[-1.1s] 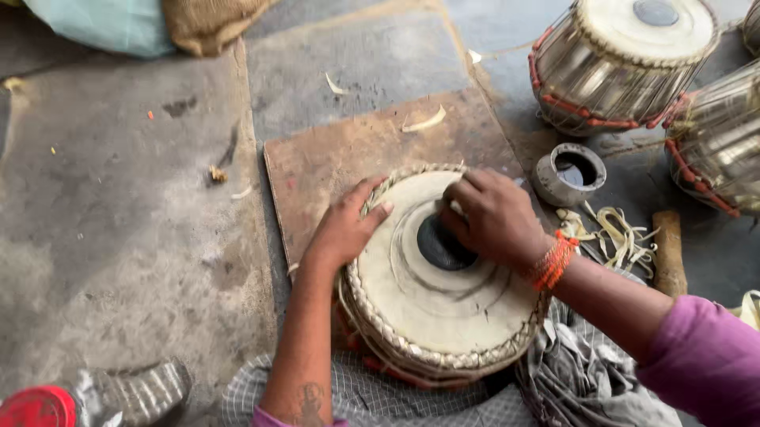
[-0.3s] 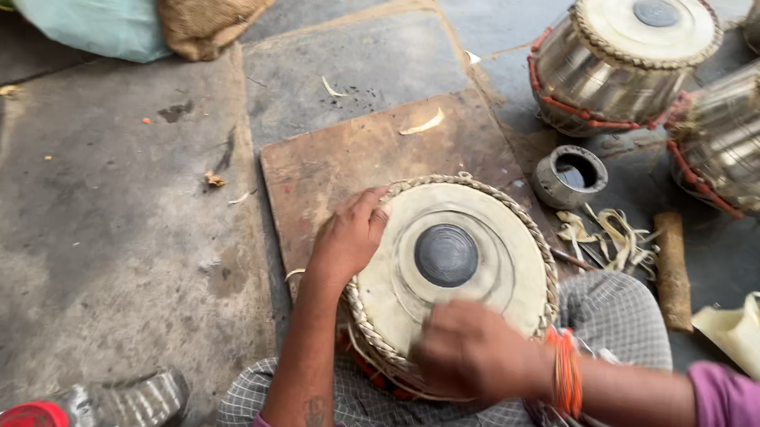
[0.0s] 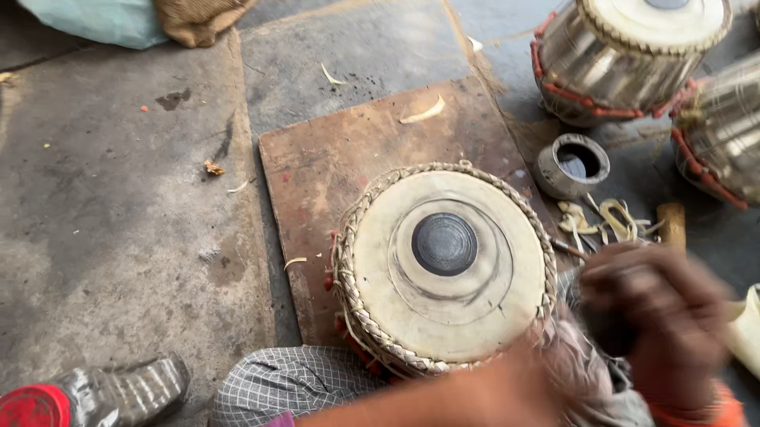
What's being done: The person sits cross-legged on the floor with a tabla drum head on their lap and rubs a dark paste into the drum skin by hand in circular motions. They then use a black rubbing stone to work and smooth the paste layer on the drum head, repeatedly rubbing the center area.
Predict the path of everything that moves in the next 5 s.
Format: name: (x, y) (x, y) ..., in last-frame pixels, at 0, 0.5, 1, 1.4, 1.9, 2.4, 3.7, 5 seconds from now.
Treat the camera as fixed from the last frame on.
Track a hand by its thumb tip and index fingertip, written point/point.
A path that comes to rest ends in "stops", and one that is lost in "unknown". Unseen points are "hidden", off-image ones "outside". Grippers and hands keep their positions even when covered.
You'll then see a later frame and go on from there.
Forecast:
black rubbing stone: (609, 325) (447, 309) (439, 265) (434, 232) (428, 235) (422, 239) hidden hidden
left hand: (555, 355)/(540, 268) (392, 195)/(391, 167) (393, 198)/(396, 176) (387, 196)/(389, 173) (377, 201)/(363, 173) (389, 199)/(362, 187) (388, 204)/(368, 181) (377, 196)/(372, 187)
right hand: (621, 294)/(601, 298) (434, 306)/(431, 290) (423, 338)/(428, 327) (392, 233)/(397, 230) (414, 314)/(408, 298) (400, 265)/(410, 251) (404, 334)/(405, 304) (382, 313)/(381, 286)

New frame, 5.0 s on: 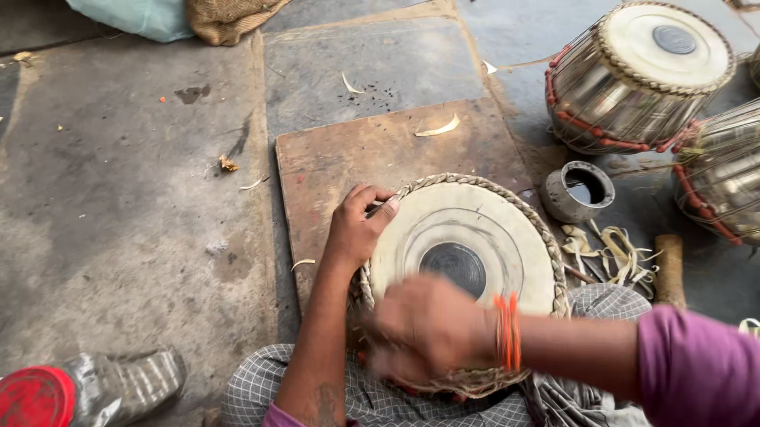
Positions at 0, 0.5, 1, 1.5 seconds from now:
black rubbing stone: hidden (453, 276) (455, 288) (446, 297)
left hand: (393, 207)/(388, 197) (417, 219)/(402, 179) (410, 220)/(377, 187) (406, 213)/(382, 196)
right hand: (394, 321)/(395, 295) (422, 321)/(421, 291) (440, 293)/(438, 267) (431, 294)/(427, 268)

